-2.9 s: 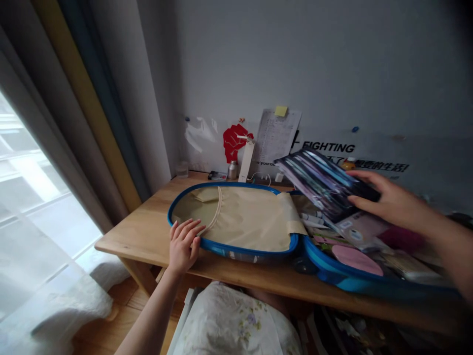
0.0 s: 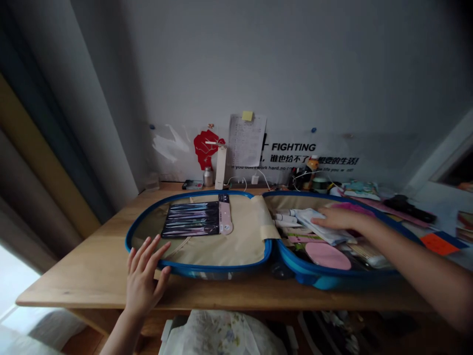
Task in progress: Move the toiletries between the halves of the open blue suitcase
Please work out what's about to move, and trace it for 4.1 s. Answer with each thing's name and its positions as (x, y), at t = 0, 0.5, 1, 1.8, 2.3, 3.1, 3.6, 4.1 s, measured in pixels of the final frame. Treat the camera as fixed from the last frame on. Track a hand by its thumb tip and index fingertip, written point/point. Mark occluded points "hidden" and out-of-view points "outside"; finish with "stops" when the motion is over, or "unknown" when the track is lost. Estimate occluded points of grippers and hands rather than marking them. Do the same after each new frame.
flat white plastic packet: (322, 225) (303, 205) (286, 188) (174, 246) (177, 248) (185, 245) stops

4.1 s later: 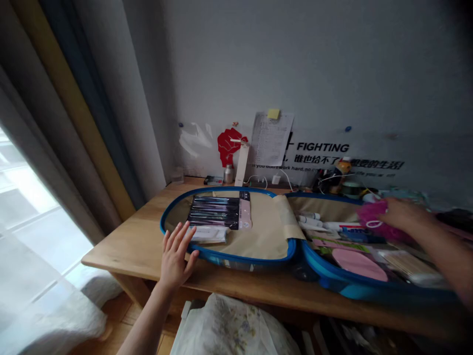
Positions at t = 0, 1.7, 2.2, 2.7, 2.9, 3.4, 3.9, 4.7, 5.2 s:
magenta bath pouf: (384, 220) (181, 213) stops
toothpaste tube with red and blue print: (343, 227) (343, 227) (343, 227) (340, 226) (341, 225) (310, 214) (273, 201) (215, 226) (214, 227)
right hand: (375, 209)/(379, 202) (281, 186)/(275, 187) (337, 209)/(340, 212) (332, 208)/(334, 209) (343, 226)/(344, 225) unknown

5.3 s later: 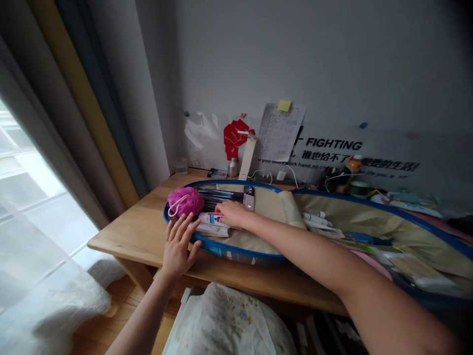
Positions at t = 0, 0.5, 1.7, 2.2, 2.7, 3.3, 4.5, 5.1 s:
pink and green toothbrush: (351, 243) (351, 243) (346, 240) (294, 193) (246, 202) (244, 229) (253, 230) (253, 230)
right hand: (219, 220)/(214, 212) (296, 190)/(295, 192) (346, 242)/(349, 240) (302, 196)/(295, 193) (252, 202)/(250, 202) (250, 231)/(245, 229) (337, 239)/(331, 236) (340, 229)/(340, 230)

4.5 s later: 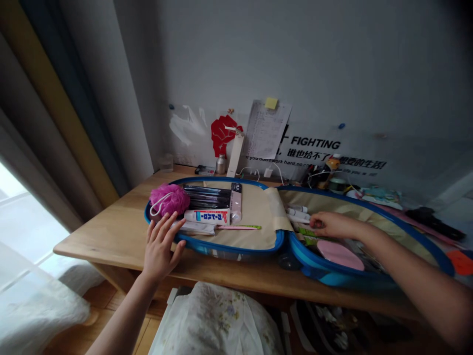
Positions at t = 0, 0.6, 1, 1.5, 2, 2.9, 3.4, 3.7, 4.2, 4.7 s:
green toothbrush: (310, 232) (312, 224) (258, 210) (232, 230) (230, 230) (250, 218) stops
pink oval sponge in clear wrapper: (340, 254) (340, 254) (340, 254) (340, 254) (340, 254) (340, 254) (337, 252) (346, 237) (259, 221) (235, 234)
right hand: (318, 232)/(313, 230) (320, 223)/(321, 224) (266, 213)/(259, 208) (239, 232)/(237, 229) (238, 232)/(233, 228) (313, 241)/(306, 236) (337, 261)/(313, 238) (332, 231)/(322, 219) (248, 219)/(237, 200) (226, 229)/(224, 229)

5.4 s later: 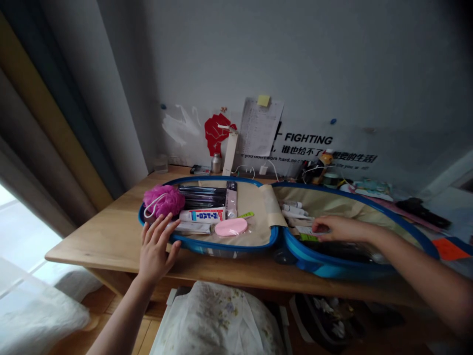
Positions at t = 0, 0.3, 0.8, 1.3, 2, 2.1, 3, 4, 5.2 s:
green toothbrush: (310, 238) (310, 236) (286, 197) (236, 241) hidden hidden hidden hidden hidden
right hand: (315, 238)/(313, 233) (315, 239)/(317, 234) (289, 203)/(282, 195) (248, 239)/(239, 239) (242, 234)/(228, 212) (239, 234)/(225, 213) (222, 238)/(217, 230) (306, 210)/(302, 209) (303, 216)/(298, 215)

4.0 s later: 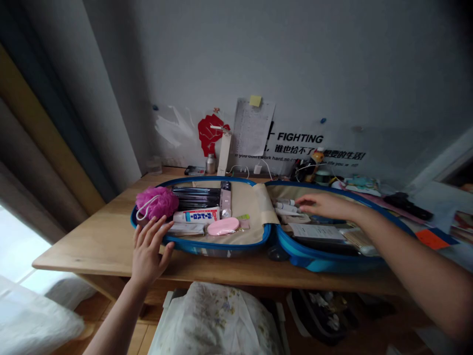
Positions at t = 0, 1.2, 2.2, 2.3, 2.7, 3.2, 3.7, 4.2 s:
small white tube: (288, 208) (289, 211) (194, 205) stops
small white tube: (287, 202) (287, 202) (287, 202) (287, 202) (287, 202) (287, 202) (285, 205) (209, 190)
right hand: (297, 208)/(294, 206) (295, 213)/(291, 212) (203, 199)/(201, 202) (201, 202)/(199, 207) (225, 182)/(223, 184) (295, 209)/(289, 206) (292, 208)/(289, 205) (212, 196)/(212, 192)

